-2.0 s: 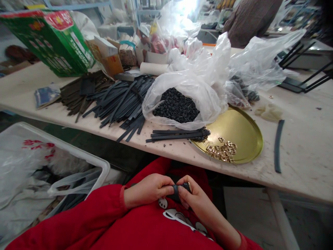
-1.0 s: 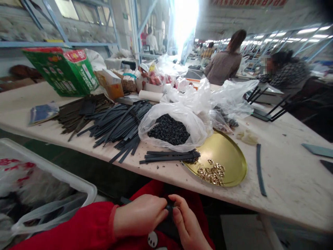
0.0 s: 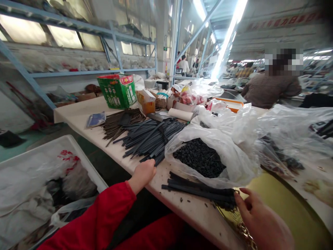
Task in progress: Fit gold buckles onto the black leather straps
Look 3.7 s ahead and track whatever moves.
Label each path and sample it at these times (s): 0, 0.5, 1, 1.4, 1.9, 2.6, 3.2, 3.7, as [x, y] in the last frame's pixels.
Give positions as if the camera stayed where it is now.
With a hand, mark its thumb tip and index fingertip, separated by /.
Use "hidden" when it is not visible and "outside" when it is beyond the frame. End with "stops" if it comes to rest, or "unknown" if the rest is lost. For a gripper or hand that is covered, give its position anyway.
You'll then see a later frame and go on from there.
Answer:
black leather strap: hidden [145, 151] [182, 166] [170, 216] [197, 225] [193, 248] outside outside
small black keeper loop: hidden hidden hidden [210, 188] [211, 219] [214, 241] [212, 240] hidden
left hand: [153, 165]/[153, 166] [148, 148]/[147, 148] [180, 170]/[180, 173] [188, 204]/[197, 201] [199, 229]/[203, 240] outside outside outside
right hand: [236, 195]/[239, 191] [214, 169]/[211, 168] [204, 167]/[203, 167] [210, 187]/[210, 187] [215, 223]/[210, 213] [216, 239]/[212, 233] [216, 239]/[212, 232] [211, 241]/[206, 234]

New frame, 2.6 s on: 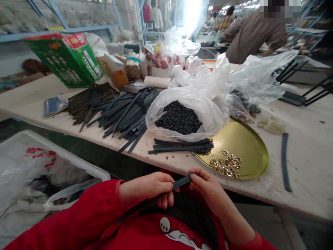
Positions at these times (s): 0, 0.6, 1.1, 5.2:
left hand: [175, 188]/[179, 193] [176, 195]/[181, 194] [180, 194]/[182, 194] unknown

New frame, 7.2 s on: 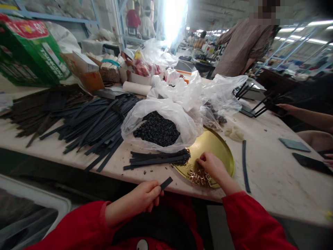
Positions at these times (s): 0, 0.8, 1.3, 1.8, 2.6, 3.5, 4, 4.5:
black leather strap: [163, 185] [163, 181] [160, 188] [159, 198] [158, 206] [158, 195] [153, 188] [146, 172]
gold buckle: hidden [168, 195] [172, 182] [168, 192] [154, 207] [152, 195] [149, 186] hidden
left hand: [163, 188]/[163, 197] [164, 187]/[165, 191] [157, 191]/[156, 200] [155, 205]/[155, 216] [157, 212]/[154, 215] [152, 201]/[150, 206] [150, 190]/[151, 186] [145, 173]/[150, 175]
right hand: [199, 159]/[201, 161] [163, 205]/[161, 184] [174, 187]/[175, 180] [168, 192]/[171, 189] [165, 199]/[161, 207] [155, 199]/[156, 200] [153, 191]/[152, 197] [163, 138]/[163, 138]

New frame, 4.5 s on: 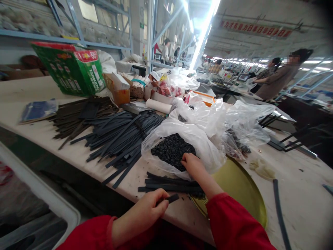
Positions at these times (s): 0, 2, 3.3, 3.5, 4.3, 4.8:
black leather strap: [166, 200] [181, 242] outside outside outside outside
left hand: [167, 202]/[170, 205] [183, 247]/[181, 238] outside outside outside outside
right hand: [183, 160]/[183, 161] outside/[184, 240] outside outside outside outside

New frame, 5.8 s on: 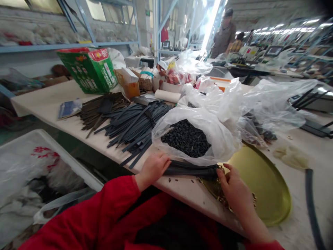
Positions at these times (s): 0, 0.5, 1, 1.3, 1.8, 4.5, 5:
black leather strap: hidden hidden [159, 195] [157, 194] [143, 178] hidden [186, 213]
left hand: [170, 160]/[169, 162] [149, 149]/[148, 149] [159, 200]/[163, 197] [159, 166]/[163, 167] [158, 145]/[162, 147] unknown
right hand: [219, 171]/[224, 166] [215, 176]/[221, 168] [170, 222]/[173, 230] [157, 241]/outside [193, 141]/[190, 138] unknown

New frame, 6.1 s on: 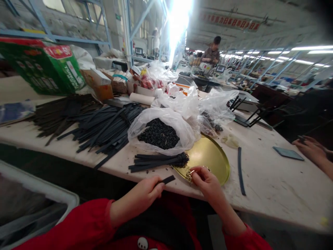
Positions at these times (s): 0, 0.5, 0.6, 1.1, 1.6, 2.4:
black leather strap: [164, 181] [162, 191] [160, 189] [159, 190] [159, 193] [164, 193]
gold buckle: [191, 172] hidden hidden hidden [166, 192] [159, 193]
left hand: [165, 185]/[163, 194] [162, 195]/[162, 197] [163, 195]/[162, 198] [162, 198]/[162, 202] [155, 195]/[153, 204] [160, 198]/[159, 203]
right hand: [193, 173]/[190, 173] [165, 190]/[167, 198] [164, 190]/[165, 202] [163, 193]/[165, 183] [167, 189]/[168, 184] [164, 192]/[161, 198]

